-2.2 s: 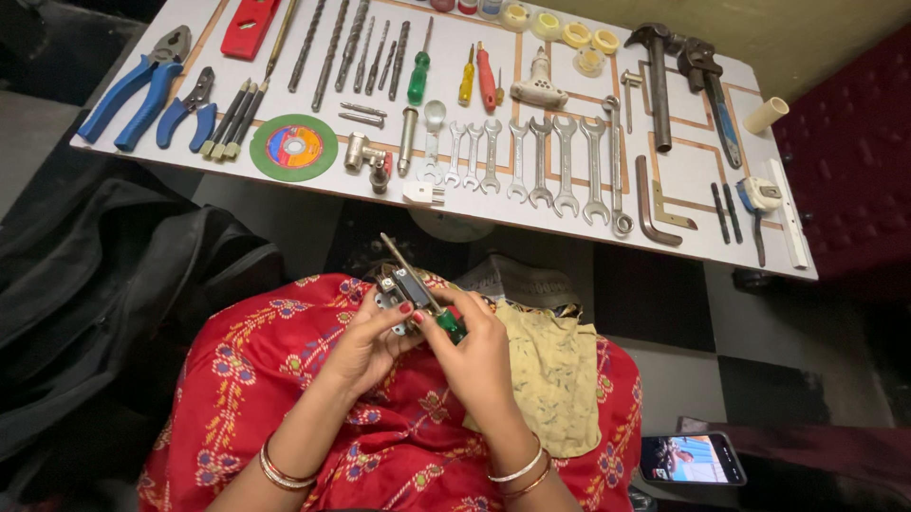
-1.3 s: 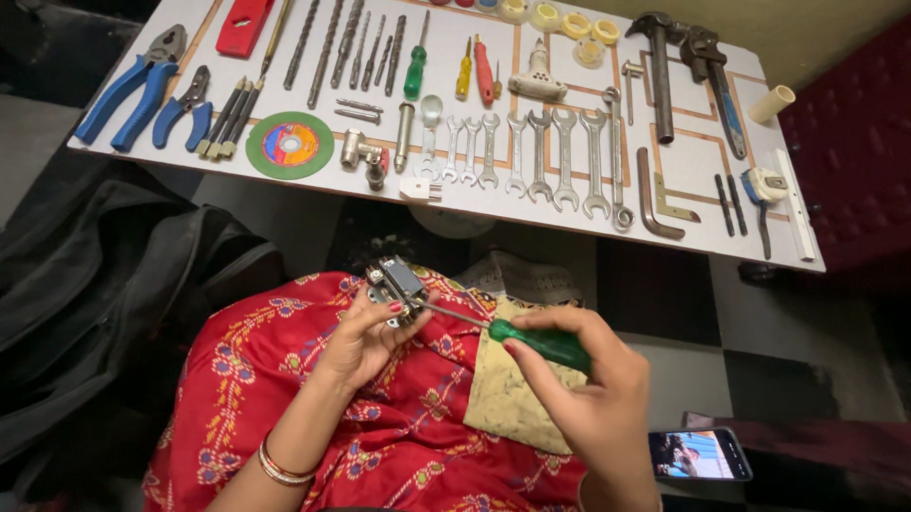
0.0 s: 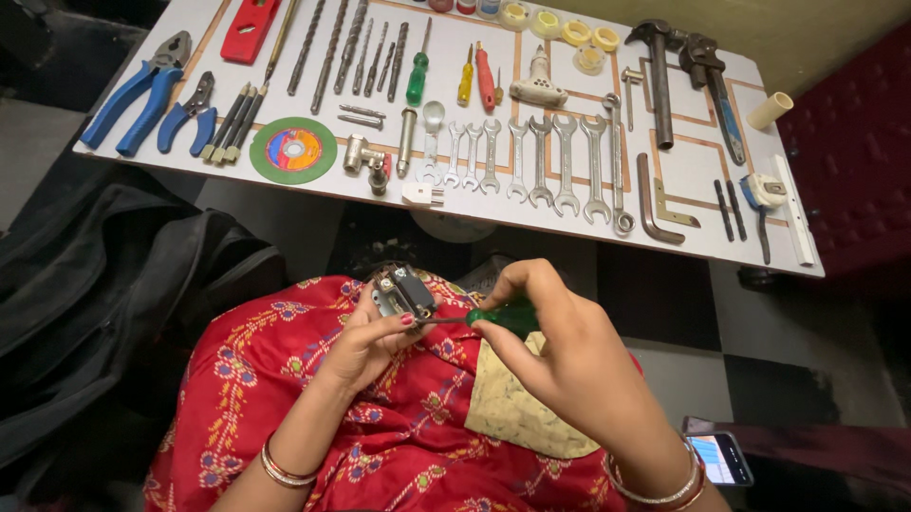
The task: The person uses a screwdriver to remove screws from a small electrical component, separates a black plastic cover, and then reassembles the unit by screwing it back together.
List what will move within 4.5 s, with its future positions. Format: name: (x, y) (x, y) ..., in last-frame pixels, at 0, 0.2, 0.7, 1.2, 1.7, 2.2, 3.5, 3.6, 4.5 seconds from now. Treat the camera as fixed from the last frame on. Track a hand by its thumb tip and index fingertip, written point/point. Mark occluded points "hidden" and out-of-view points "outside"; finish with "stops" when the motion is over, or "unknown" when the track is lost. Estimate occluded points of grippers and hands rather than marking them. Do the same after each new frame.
long green-handled screwdriver: (475, 319) (472, 318) (465, 310) (464, 305) (461, 319) (463, 319) (455, 412) (457, 414) (448, 417)
small black and metal electrical component: (401, 296) (401, 295) (401, 294) (398, 293) (392, 290) (384, 291) (382, 308) (385, 307) (387, 317)
left hand: (407, 317)/(401, 270) (405, 312)/(399, 268) (390, 297)/(394, 267) (388, 293)/(396, 265) (382, 291)/(389, 265) (372, 288)/(382, 265) (405, 312)/(392, 282) (406, 314)/(394, 282) (406, 320)/(399, 292)
right hand: (479, 329)/(502, 284) (475, 329)/(492, 290) (478, 332)/(488, 312) (500, 315)/(503, 280) (491, 331)/(507, 305) (508, 346)/(503, 307) (455, 429)/(461, 401) (456, 432)/(460, 405) (452, 430)/(437, 413)

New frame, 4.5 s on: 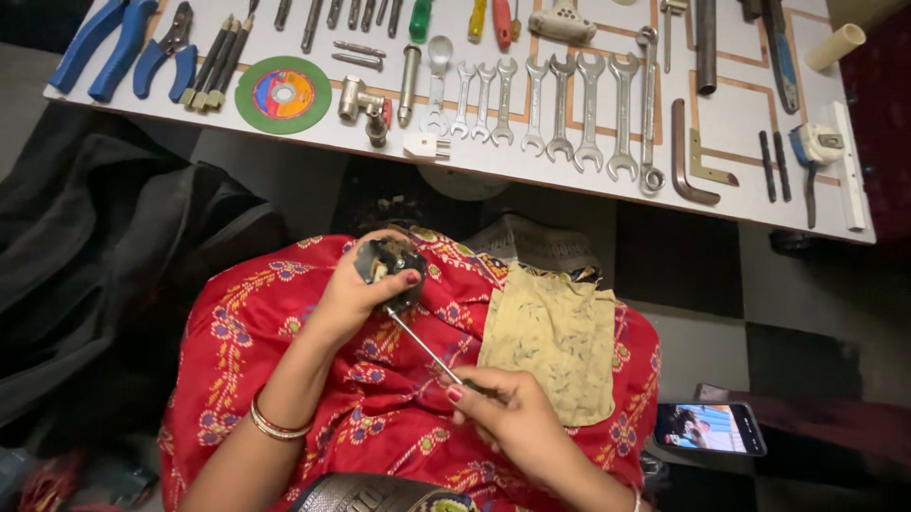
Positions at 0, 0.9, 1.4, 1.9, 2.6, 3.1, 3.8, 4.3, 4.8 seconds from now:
long green-handled screwdriver: (453, 377) (459, 319) (456, 316) (442, 295) (422, 294) (422, 298) (457, 303) (484, 327) (478, 347)
small black and metal electrical component: (391, 272) (378, 264) (380, 262) (369, 259) (368, 260) (370, 262) (377, 261) (378, 262) (381, 267)
left hand: (411, 276)/(405, 246) (389, 251)/(391, 239) (393, 253)/(394, 243) (374, 243)/(380, 244) (371, 242)/(379, 247) (373, 244)/(382, 247) (381, 246)/(387, 245) (388, 248)/(389, 247) (398, 258)/(395, 243)
right hand: (456, 390)/(441, 372) (487, 349)/(486, 330) (480, 333)/(492, 302) (492, 318)/(493, 297) (489, 317)/(464, 294) (472, 325)/(468, 284) (522, 345)/(511, 304) (525, 360)/(515, 339) (505, 376)/(511, 350)

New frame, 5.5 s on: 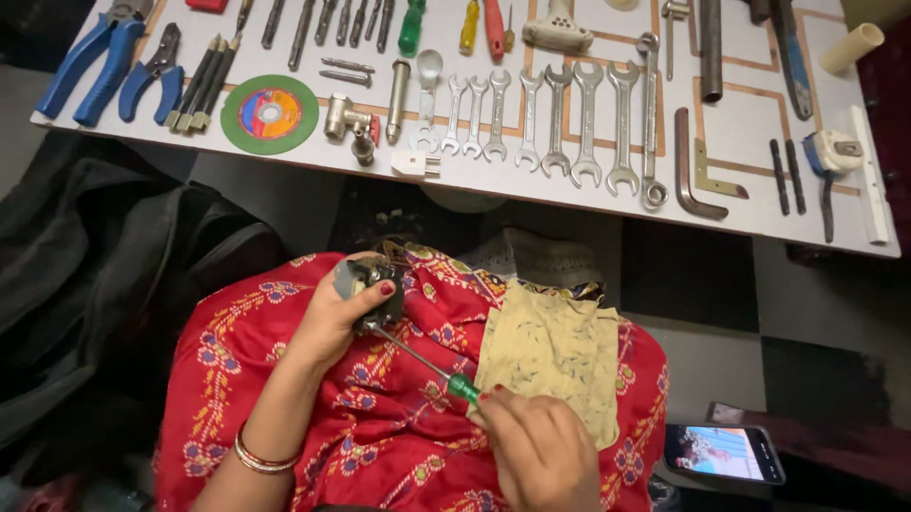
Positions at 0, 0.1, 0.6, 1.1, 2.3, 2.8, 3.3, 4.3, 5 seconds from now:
long green-handled screwdriver: (454, 381) (451, 382) (453, 383) (457, 373) (464, 365) (458, 364) (459, 380) (460, 398) (450, 393)
left hand: (386, 286)/(385, 264) (388, 288)/(386, 265) (386, 288)/(381, 262) (387, 286)/(380, 259) (390, 287)/(384, 262) (319, 255)/(375, 259) (338, 252)/(385, 265) (348, 261)/(383, 263) (332, 251)/(375, 259)
right hand: (486, 423)/(491, 404) (477, 416)/(489, 398) (489, 427)/(490, 400) (487, 406)/(496, 372) (473, 381)/(480, 357) (470, 390)/(475, 357) (475, 404)/(480, 373) (452, 414)/(466, 400) (452, 408)/(467, 391)

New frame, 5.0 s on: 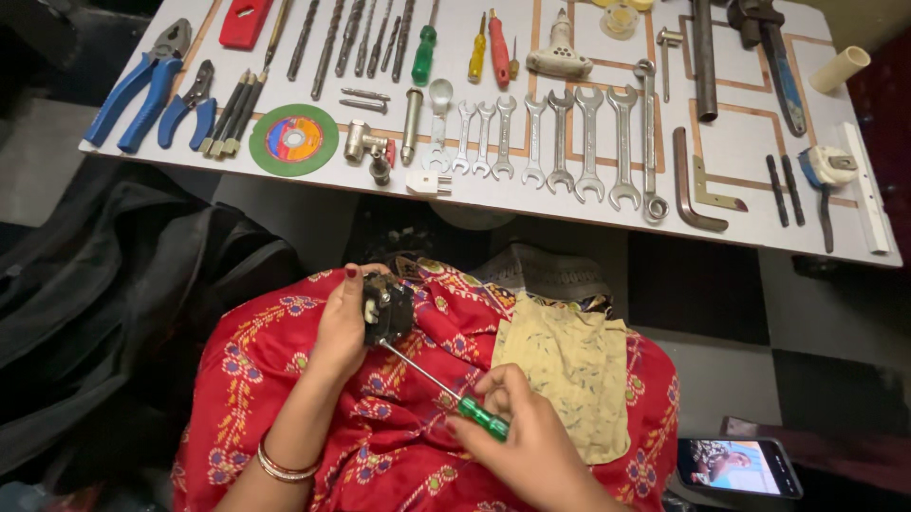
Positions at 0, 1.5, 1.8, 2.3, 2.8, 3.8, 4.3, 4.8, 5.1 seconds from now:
long green-handled screwdriver: (463, 402) (457, 389) (466, 405) (455, 393) (458, 403) (441, 387) (442, 381) (459, 392) (450, 393)
left hand: (350, 267)/(390, 275) (344, 264)/(385, 272) (361, 270)/(397, 275) (350, 264)/(390, 274) (357, 267)/(393, 281) (346, 262)/(375, 271) (338, 258)/(376, 273) (366, 277)/(390, 280) (350, 267)/(384, 282)
right hand: (465, 417)/(479, 401) (478, 418)/(478, 393) (470, 406)/(478, 418) (468, 418)/(462, 386) (470, 423)/(476, 403) (445, 402)/(452, 381) (463, 408)/(459, 385) (468, 386)/(471, 394) (459, 410)/(466, 386)

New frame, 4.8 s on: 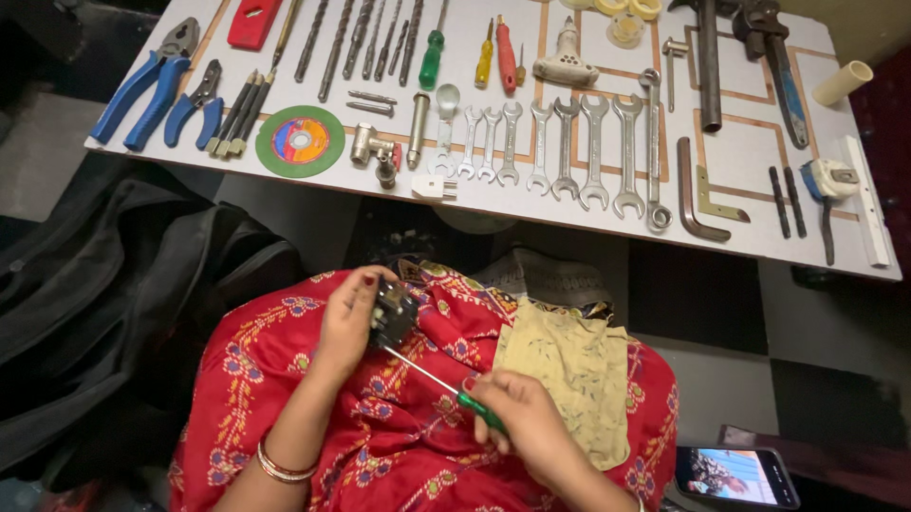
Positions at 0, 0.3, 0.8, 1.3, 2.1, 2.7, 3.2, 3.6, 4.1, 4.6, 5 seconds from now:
long green-handled screwdriver: (460, 395) (452, 396) (462, 392) (448, 375) (441, 382) (446, 385) (437, 403) (466, 387) (460, 403) (446, 399) (446, 399)
small black and metal electrical component: (391, 313) (384, 313) (391, 309) (377, 306) (376, 304) (379, 301) (377, 309) (370, 299) stops
left hand: (370, 278)/(392, 281) (353, 268)/(386, 283) (358, 269)/(392, 277) (338, 262)/(380, 273) (344, 258)/(381, 272) (351, 261)/(379, 269) (343, 260)/(391, 274) (331, 254)/(389, 267) stops
right hand: (469, 390)/(471, 398) (461, 412)/(469, 389) (473, 390)/(468, 403) (472, 404)/(470, 377) (456, 403)/(457, 370) (450, 389)/(448, 406) (454, 398)/(436, 413) (488, 422)/(481, 383) (474, 429)/(476, 406) (461, 425)/(465, 406) (461, 424)/(466, 407)

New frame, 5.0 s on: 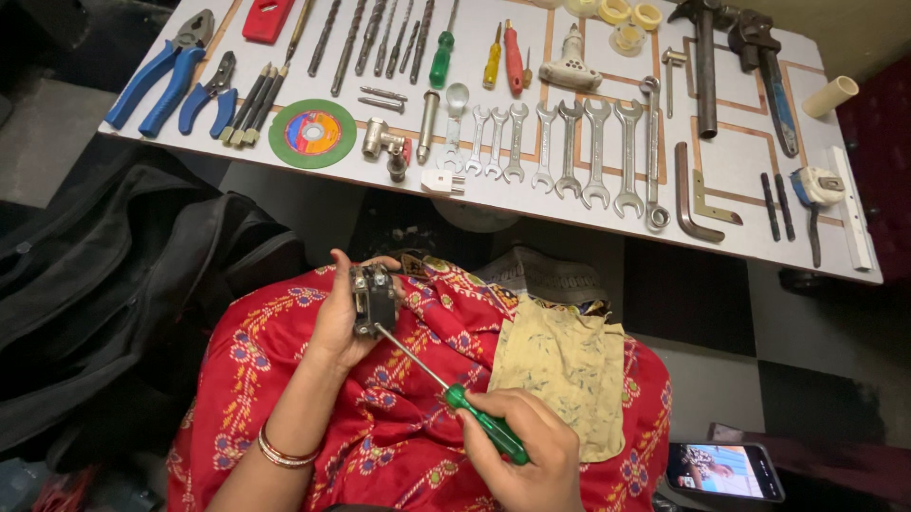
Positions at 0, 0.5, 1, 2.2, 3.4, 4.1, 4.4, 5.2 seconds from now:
long green-handled screwdriver: (451, 393) (461, 391) (471, 384) (463, 395) (424, 356) (434, 388) (455, 360) (456, 364)
small black and metal electrical component: (373, 299) (375, 298) (384, 302) (375, 298) (399, 303) (405, 316) stops
left hand: (332, 251)/(394, 265) (333, 256)/(384, 261) (360, 259)/(393, 270) (341, 254)/(384, 261) (361, 267)/(401, 273) (378, 268)/(417, 288) (368, 267)/(409, 277) (371, 272)/(412, 282)
right hand: (466, 417)/(471, 401) (487, 414)/(465, 399) (491, 417)/(479, 375) (473, 411)/(469, 391) (412, 337)/(421, 331) (430, 358)/(422, 339) (424, 345)/(427, 341) (432, 350)/(436, 331)

